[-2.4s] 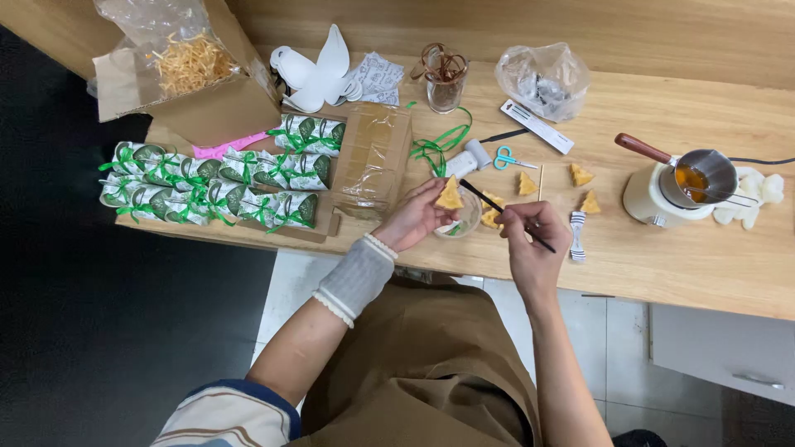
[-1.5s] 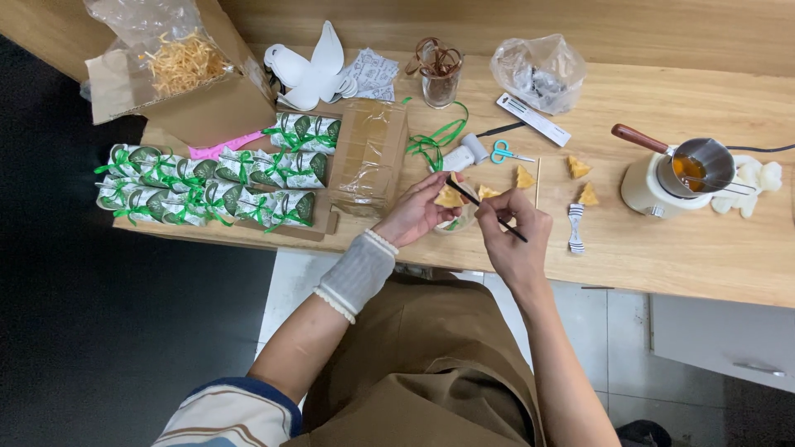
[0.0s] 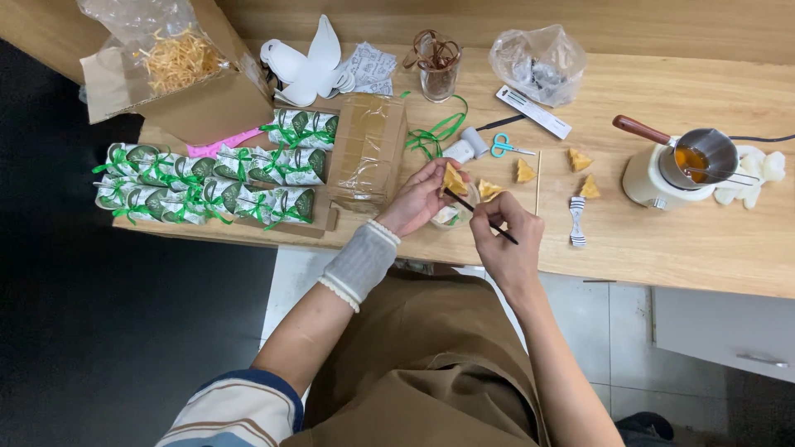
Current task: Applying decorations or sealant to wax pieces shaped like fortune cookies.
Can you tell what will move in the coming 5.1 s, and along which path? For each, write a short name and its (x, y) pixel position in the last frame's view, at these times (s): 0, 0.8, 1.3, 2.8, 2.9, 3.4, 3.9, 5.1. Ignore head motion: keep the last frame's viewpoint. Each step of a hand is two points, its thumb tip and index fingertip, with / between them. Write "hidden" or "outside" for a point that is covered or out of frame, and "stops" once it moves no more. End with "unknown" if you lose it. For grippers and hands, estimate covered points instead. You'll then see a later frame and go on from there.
yellow triangular wax piece: (455, 181) (454, 184) (455, 188) (436, 187) (440, 186) (443, 183) (445, 180) (462, 182)
thin black brush: (481, 216) (474, 218) (485, 216) (553, 205) (537, 208) stops
left hand: (438, 168)/(456, 165) (449, 173)/(462, 176) (452, 181)/(463, 181) (425, 175)/(439, 173) (433, 182)/(441, 178) (446, 199)/(444, 158) (433, 169)/(445, 171) (457, 182)/(456, 170)
right hand: (480, 212)/(485, 216) (477, 212)/(479, 216) (489, 209)/(491, 214) (505, 220)/(525, 195) (484, 201)/(497, 172) (463, 224)/(449, 182) (459, 184)/(454, 177) (471, 174)/(469, 163)

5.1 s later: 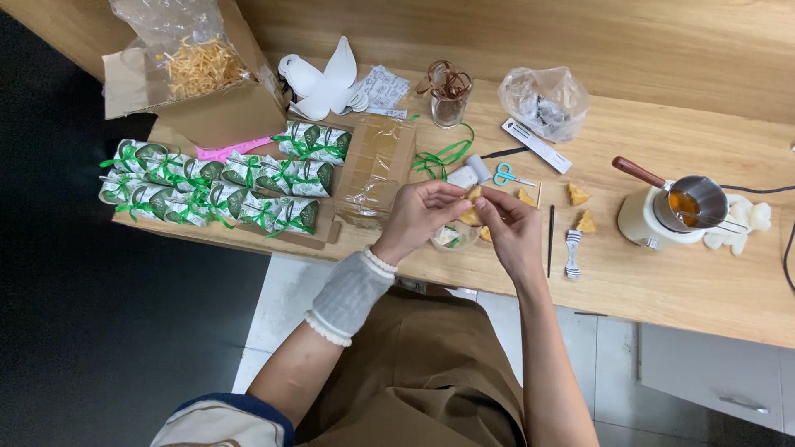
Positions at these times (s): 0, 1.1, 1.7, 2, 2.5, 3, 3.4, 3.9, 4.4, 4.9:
yellow triangular wax piece: (471, 209) (466, 195) (468, 198) (470, 201) (469, 197) (470, 200) (472, 202) (467, 195) (469, 192) (472, 190)
left hand: (466, 207)/(465, 196) (448, 182)/(453, 177) (447, 180)/(455, 178) (450, 185)/(457, 182) (453, 191)/(465, 184) (460, 194)/(476, 185) (463, 195)/(478, 186) (465, 195)/(474, 179) (471, 203)/(479, 182) (475, 199)/(483, 179)
right hand: (480, 201)/(478, 191) (479, 201)/(480, 180) (483, 203)/(482, 180) (484, 204)/(483, 182) (482, 203)/(493, 196) (478, 202)/(482, 197) (482, 199)/(486, 200) (481, 209)/(496, 213) (475, 207)/(482, 208) (482, 206)/(487, 211)

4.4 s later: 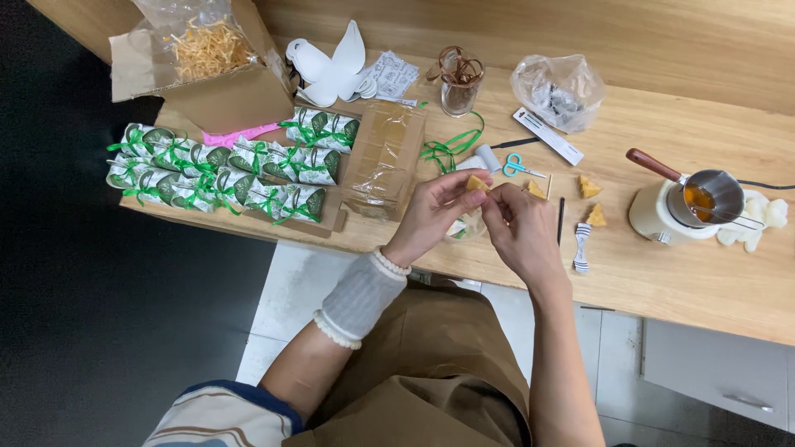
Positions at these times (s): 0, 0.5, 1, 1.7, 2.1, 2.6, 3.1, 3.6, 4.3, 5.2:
yellow triangular wax piece: (477, 185) (480, 183) (481, 184) (473, 180) (462, 186) (470, 194) (396, 193) (399, 219) (447, 201) (451, 212)
black tweezers: (514, 143) (514, 143) (514, 143) (514, 143) (514, 143) (514, 143) (514, 143) (499, 148) (498, 203) (486, 251)
left hand: (479, 196)/(488, 175) (483, 193)/(492, 172) (481, 191)/(492, 173) (469, 181)/(481, 165) (444, 170)/(472, 171) (455, 181)/(477, 176) (381, 182)/(400, 177) (382, 208)/(404, 201) (430, 191)/(445, 192) (433, 202)/(447, 202)
right hand: (483, 201)/(490, 202) (490, 200)/(495, 205) (485, 200)/(493, 209) (516, 201)/(511, 208) (540, 204)/(530, 206) (576, 207)/(564, 208) (541, 227)/(548, 244) (503, 162)/(495, 147) (484, 217)/(487, 207) (479, 233)/(484, 222)

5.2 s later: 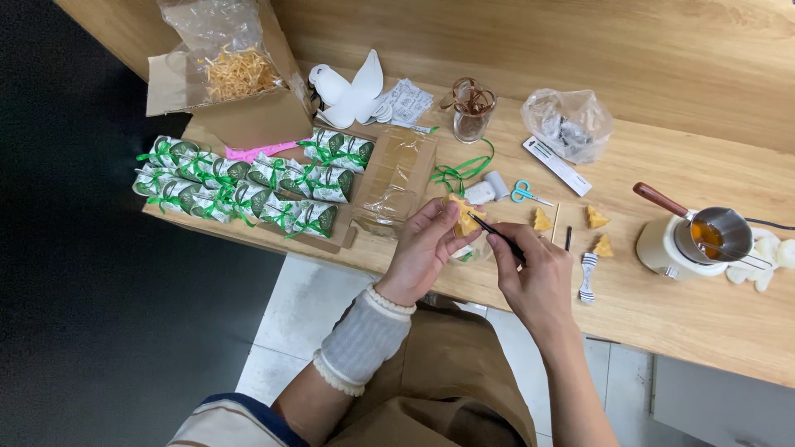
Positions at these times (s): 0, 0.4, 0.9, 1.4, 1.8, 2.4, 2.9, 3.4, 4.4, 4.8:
yellow triangular wax piece: (466, 217) (473, 217) (476, 217) (476, 217) (467, 211) (503, 215) (487, 219) (496, 216) (566, 210) (551, 188)
black tweezers: (499, 238) (497, 231) (496, 229) (496, 229) (546, 235) (529, 225) (526, 222) (528, 223) (597, 222) (571, 187)
left hand: (449, 208)/(462, 208) (455, 206)/(468, 206) (458, 206)/(471, 206) (462, 207)/(473, 205) (450, 202)/(474, 191) (488, 220)/(503, 201) (475, 215)/(484, 195) (493, 237)/(491, 182) (550, 224)/(548, 179) (441, 215)/(440, 206)
right hand: (491, 237)/(496, 227) (498, 234)/(502, 233) (504, 232)/(505, 236) (506, 231)/(507, 234) (524, 231)/(533, 216) (493, 227)/(510, 204) (499, 227)/(513, 200) (506, 217)/(514, 205) (570, 222)/(564, 224) (551, 194)/(559, 204)

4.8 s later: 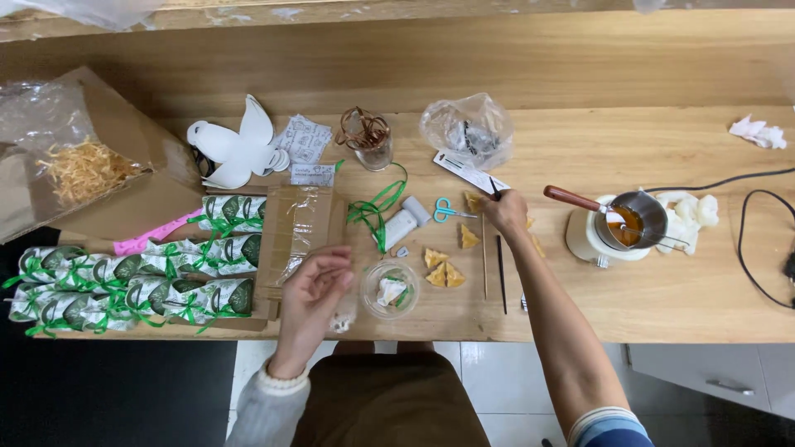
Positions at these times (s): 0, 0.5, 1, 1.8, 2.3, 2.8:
black tweezers: (496, 191) (475, 220) (492, 238) (473, 377) (473, 377) hidden
left hand: (351, 278)/(348, 269) (269, 329)/(275, 320) (255, 354)/(262, 345) (385, 427)/(393, 333) (335, 380)/(305, 313) (183, 325)/(184, 328)
right hand: (481, 199)/(492, 205) (482, 228)/(478, 213) (500, 251)/(499, 238) (379, 320)/(335, 306) (364, 388)/(350, 376) (370, 250)/(372, 265)

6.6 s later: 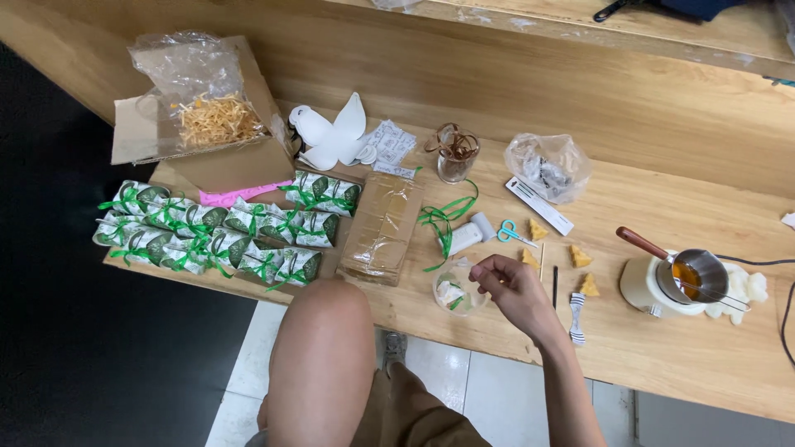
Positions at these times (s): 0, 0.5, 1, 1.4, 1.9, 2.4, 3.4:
white handheld mini fan: (467, 235) (467, 235) (467, 235) (467, 235) (467, 235) (488, 240) (593, 228)
right hand: (475, 273)/(474, 279) (472, 274)/(470, 281) (481, 279)/(477, 284) (536, 267)/(524, 278) (499, 364)/(455, 313) (606, 302)/(604, 305) (617, 225)/(590, 222)

